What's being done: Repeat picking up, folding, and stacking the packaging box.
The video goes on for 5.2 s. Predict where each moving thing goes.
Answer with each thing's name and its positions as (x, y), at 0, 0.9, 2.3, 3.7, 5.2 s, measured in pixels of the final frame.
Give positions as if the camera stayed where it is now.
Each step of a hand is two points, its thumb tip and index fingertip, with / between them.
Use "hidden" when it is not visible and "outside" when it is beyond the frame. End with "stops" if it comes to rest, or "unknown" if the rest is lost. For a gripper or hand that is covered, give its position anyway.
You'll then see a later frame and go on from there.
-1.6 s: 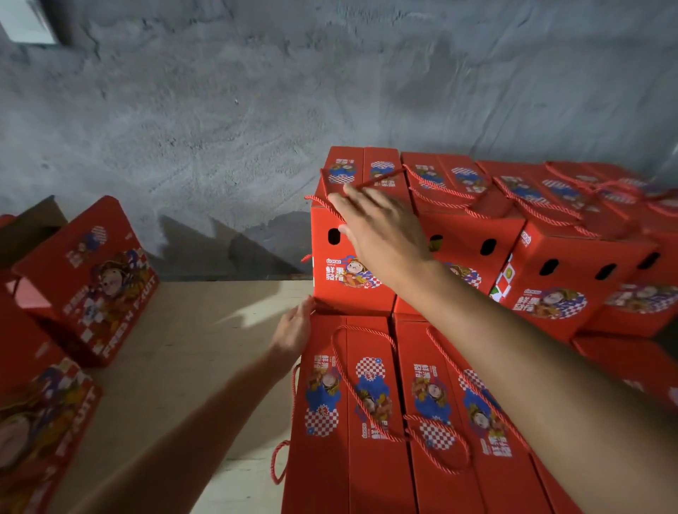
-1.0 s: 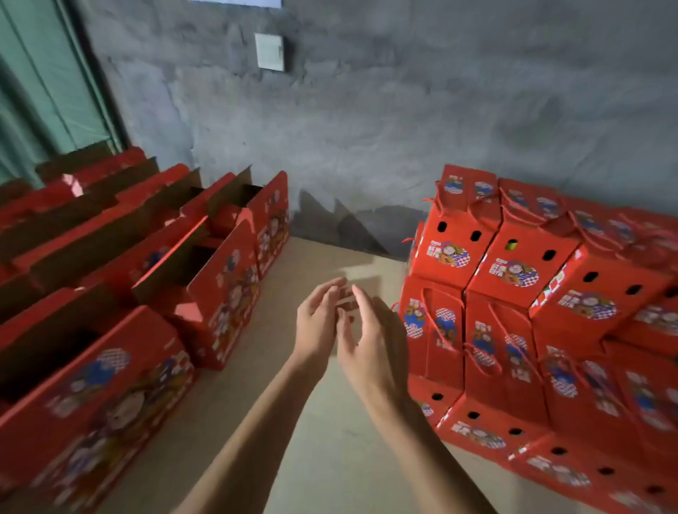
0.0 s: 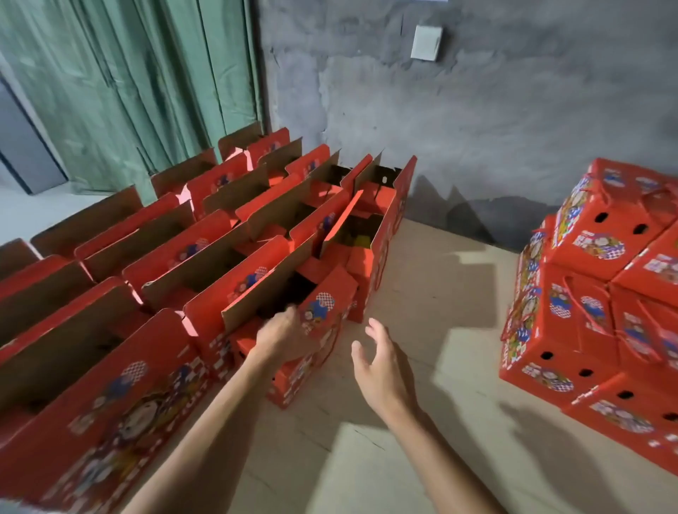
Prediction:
red fruit gift box with rope handles: (297, 323) (509, 457) outside outside outside
left hand: (324, 339)/(295, 316) (521, 480)/(533, 466) (457, 420)/(456, 413) (488, 471)/(484, 421) outside
right hand: (357, 342)/(371, 318) (566, 439)/(588, 493) outside outside outside/(619, 482)

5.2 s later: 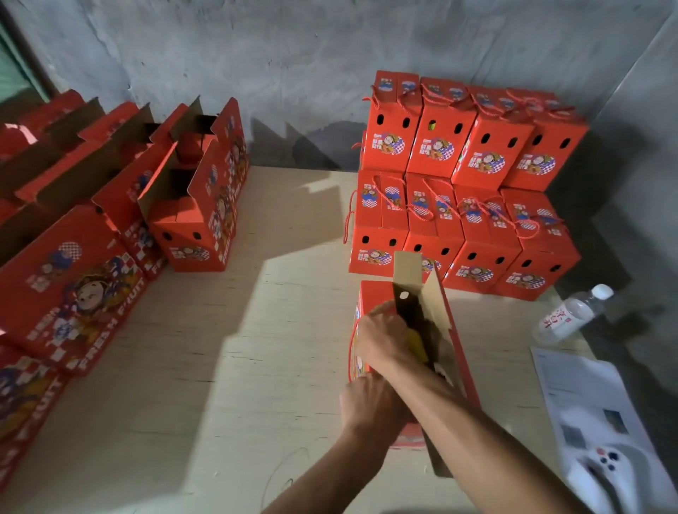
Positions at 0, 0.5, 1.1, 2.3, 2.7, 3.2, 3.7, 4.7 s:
red fruit gift box with rope handles: (408, 355) (397, 357) (384, 369) stops
left hand: (396, 389)/(393, 384) (380, 366)/(372, 369) (369, 337)/(358, 348) (334, 334)/(338, 331) (316, 291)/(331, 303) (355, 350)/(339, 322) (353, 343)/(339, 334) (323, 342)/(323, 338)
right hand: (377, 331)/(395, 298) (374, 373)/(372, 325) (468, 355)/(478, 365) (444, 349)/(449, 330) (442, 347)/(466, 307) (426, 361)/(446, 333) (424, 358)/(444, 341) (444, 357)/(452, 353)

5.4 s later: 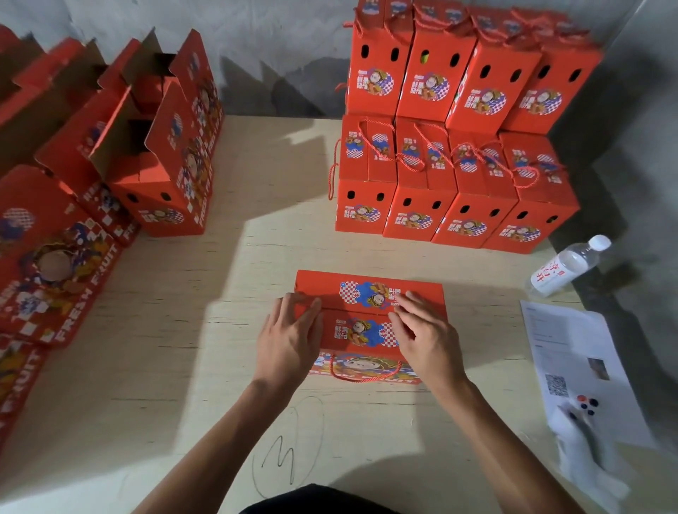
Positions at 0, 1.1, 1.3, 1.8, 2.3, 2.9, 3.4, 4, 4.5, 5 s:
red fruit gift box with rope handles: (368, 326) (361, 323) (359, 323) (362, 333) (390, 273) (517, 140) (562, 130) (567, 134) (574, 126) (574, 126)
left hand: (318, 314)/(314, 302) (310, 308)/(330, 337) (276, 277)/(303, 277) (344, 239)/(330, 242) (427, 319)/(391, 204) (559, 159)/(542, 59) (606, 139)/(610, 102) (591, 115)/(602, 104) (569, 128)/(587, 93) (373, 162)/(374, 145)
right hand: (396, 318)/(398, 309) (393, 320)/(395, 326) (385, 298)/(392, 305) (343, 248)/(328, 266) (417, 135)/(409, 152) outside (644, 19)/(604, 41) (615, 76)/(600, 94) (598, 78)/(603, 74) (390, 144)/(400, 128)

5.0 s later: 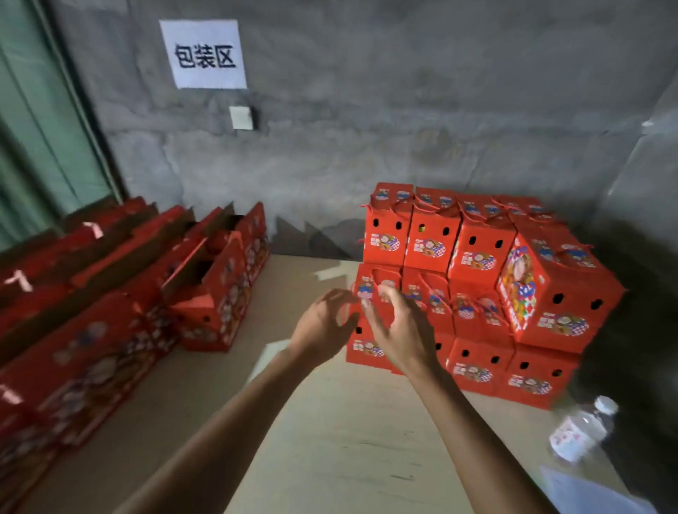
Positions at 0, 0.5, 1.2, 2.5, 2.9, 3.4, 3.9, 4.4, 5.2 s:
red fruit gift box with rope handles: (210, 297) (210, 297) (215, 297) (267, 388) (261, 388) (288, 407) (332, 425) (340, 428) (343, 428)
left hand: (355, 314)/(358, 300) (196, 345)/(200, 329) (195, 323)/(197, 303) (317, 395)/(315, 384) (254, 400)/(253, 399) (305, 426)/(300, 434) (310, 437)/(306, 448) (278, 422)/(264, 386) (287, 387)/(269, 364)
right hand: (365, 303)/(377, 290) (199, 323)/(222, 302) (183, 312)/(200, 296) (303, 408)/(302, 419) (265, 412)/(278, 416) (338, 417)/(341, 428) (349, 441)/(394, 409) (404, 413)/(421, 407) (378, 409)/(392, 420)

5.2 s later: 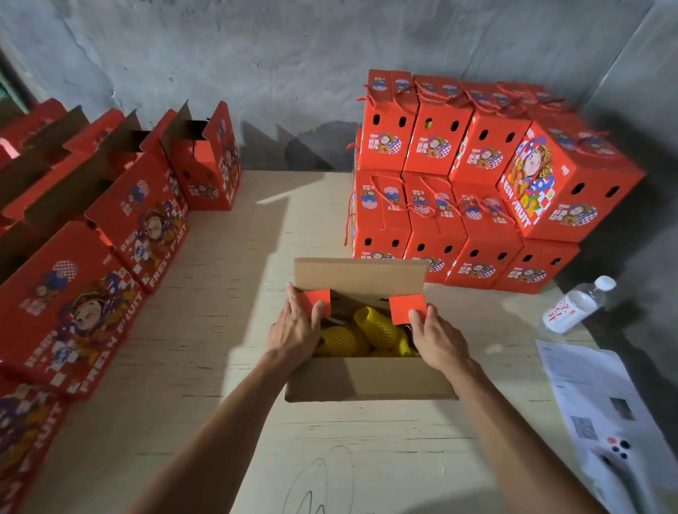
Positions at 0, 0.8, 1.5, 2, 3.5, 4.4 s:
red fruit gift box with rope handles: (366, 334) (363, 342) (367, 341) (363, 339) (353, 354) (354, 352)
left hand: (321, 303)/(292, 284) (335, 320)/(299, 289) (348, 325)/(324, 300) (340, 330)/(308, 307) (344, 387)/(331, 340) (296, 333)/(280, 300)
right hand: (413, 312)/(424, 320) (417, 308)/(426, 284) (391, 329)/(407, 297) (383, 311)/(394, 303) (396, 331)/(420, 309) (384, 334)/(408, 320)

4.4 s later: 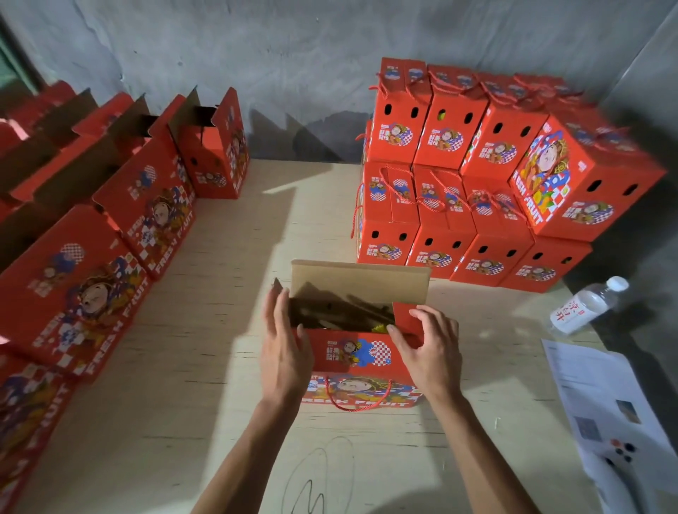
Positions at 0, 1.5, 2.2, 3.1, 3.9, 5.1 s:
left hand: (301, 323)/(286, 289) (336, 310)/(302, 287) (323, 328)/(321, 313) (322, 333)/(318, 327) (344, 331)/(343, 321) (295, 330)/(285, 309)
right hand: (390, 327)/(413, 314) (401, 312)/(418, 302) (389, 334)/(392, 312) (392, 334)/(404, 325) (417, 340)/(420, 327) (325, 329)/(333, 321)

